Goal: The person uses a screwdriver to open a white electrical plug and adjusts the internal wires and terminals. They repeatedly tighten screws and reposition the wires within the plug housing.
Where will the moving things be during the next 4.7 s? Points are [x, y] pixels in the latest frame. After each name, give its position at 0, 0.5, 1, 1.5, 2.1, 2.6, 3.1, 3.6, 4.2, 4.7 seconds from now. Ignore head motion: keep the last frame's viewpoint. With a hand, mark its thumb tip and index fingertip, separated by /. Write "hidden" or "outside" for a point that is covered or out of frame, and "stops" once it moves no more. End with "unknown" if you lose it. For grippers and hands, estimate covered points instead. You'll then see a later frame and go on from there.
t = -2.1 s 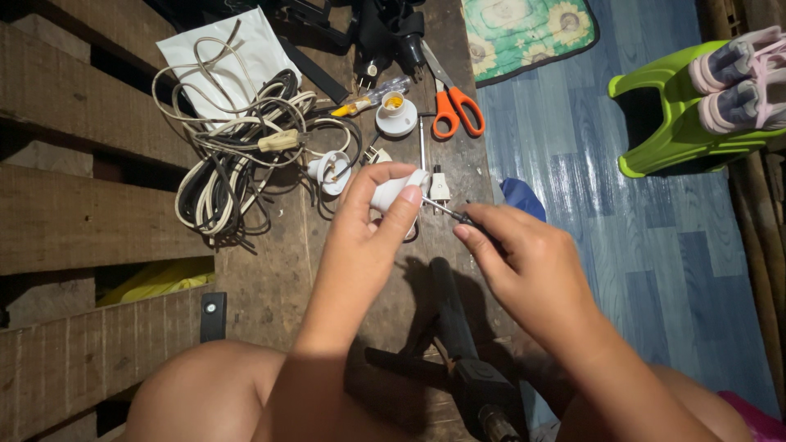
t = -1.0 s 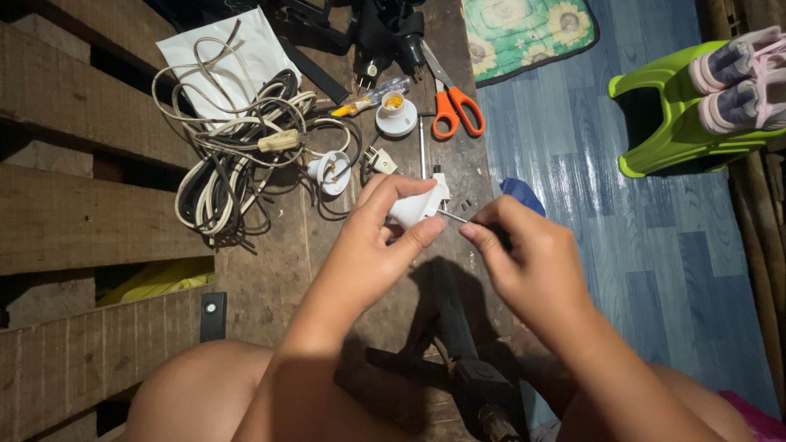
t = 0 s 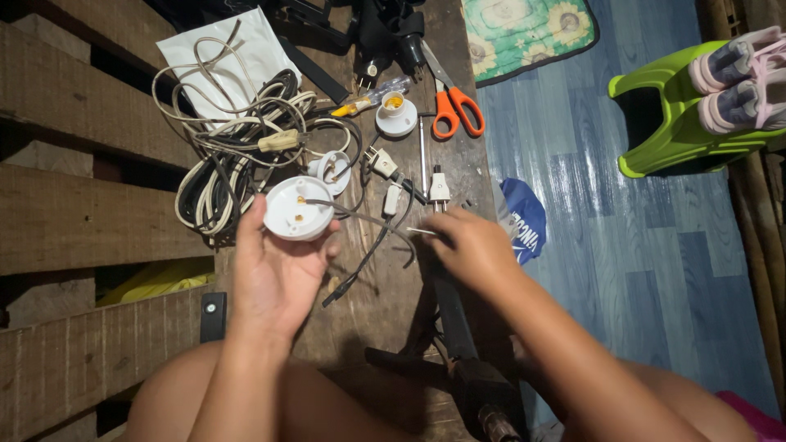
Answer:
white round lamp socket: [298, 209] [308, 180] [288, 188] [310, 181] [351, 179] [355, 184] [357, 187] [363, 190] [358, 195] [357, 196]
black-handled screwdriver: [430, 233] [414, 223] [404, 220] [411, 215] [441, 204] [414, 212] [409, 213] [414, 210] [400, 214] [393, 214]
short gray wire piece: [407, 243] [399, 234] [395, 224] [400, 222] [399, 202] [383, 234] [383, 218] [392, 229] [383, 241] [380, 244]
left hand: [255, 198]/[304, 189] [263, 186]/[303, 158] [245, 176]/[294, 156] [274, 186]/[297, 141] [331, 202]/[323, 141] [338, 212]/[327, 144] [338, 215]/[338, 154] [361, 218]/[352, 153] [371, 212]/[354, 157] [370, 212]/[356, 160]
right hand: [432, 241]/[425, 224] [431, 225]/[419, 215] [423, 222]/[407, 210] [422, 223]/[419, 206] [411, 213]/[412, 220] [389, 222]/[393, 233] [386, 220]/[391, 229] [392, 218]/[391, 231] [382, 224]/[383, 236] [380, 222]/[383, 234]

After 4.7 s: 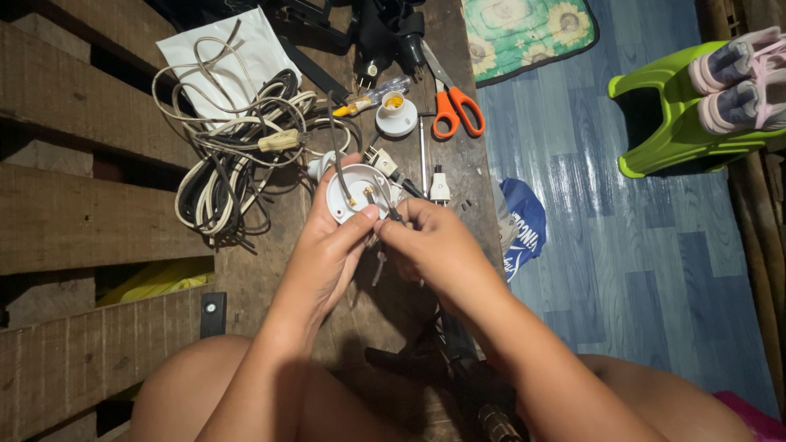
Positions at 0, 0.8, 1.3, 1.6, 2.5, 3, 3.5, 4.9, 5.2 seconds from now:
white round lamp socket: [357, 194] [311, 191] [314, 190] [312, 190] [346, 199] [348, 201] [352, 202] [355, 202] [359, 204]
black-handled screwdriver: [393, 212] [378, 228] [355, 212] [352, 213] [383, 186] [381, 187] [365, 208] [373, 207] [370, 215]
short gray wire piece: [381, 242] [329, 239] [330, 240] [330, 240] [363, 246] [364, 246] [369, 247] stops
left hand: [371, 210]/[356, 158] [326, 206]/[316, 163] [329, 205]/[318, 162] [328, 205]/[317, 162] [362, 219]/[356, 171] [365, 219]/[359, 172] [369, 220]/[364, 176] [371, 225]/[368, 179] [374, 225]/[371, 180]
right hand: [380, 221]/[384, 233] [382, 240]/[384, 227] [370, 230]/[362, 227] [372, 229]/[370, 225] [367, 205]/[372, 185] [367, 207]/[369, 187] [374, 218]/[375, 197] [379, 220]/[373, 200] [376, 223]/[376, 204]

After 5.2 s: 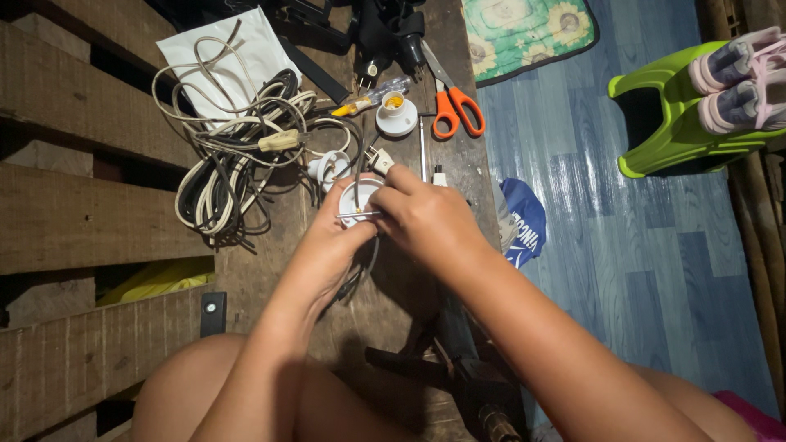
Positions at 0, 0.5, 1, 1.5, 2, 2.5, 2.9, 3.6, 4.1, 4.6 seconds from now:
white round lamp socket: [360, 203] [361, 203] [361, 202] [363, 202] [367, 202] [371, 204] stops
black-handled screwdriver: [371, 214] [395, 198] [396, 195] [394, 195] [397, 191] [398, 193] [399, 195] [382, 217] [383, 211] [404, 196]
short gray wire piece: [375, 249] [373, 249] [375, 249] [376, 248] [383, 246] [387, 245] stops
left hand: [375, 224]/[372, 179] [373, 220]/[370, 177] [373, 222]/[374, 179] [377, 220]/[374, 177] [384, 219]/[381, 176] [387, 221]/[384, 177] [388, 221]/[385, 178] [390, 226]/[388, 179] [392, 226]/[393, 180] [392, 219]/[388, 177]
right hand: [377, 222]/[377, 203] [390, 210]/[384, 187] [387, 205]/[386, 191] [384, 206]/[384, 190] [394, 204]/[389, 189] [397, 207]/[392, 187] [403, 207]/[395, 188] [394, 225]/[397, 206] [395, 220]/[399, 204] [406, 204]/[405, 189]

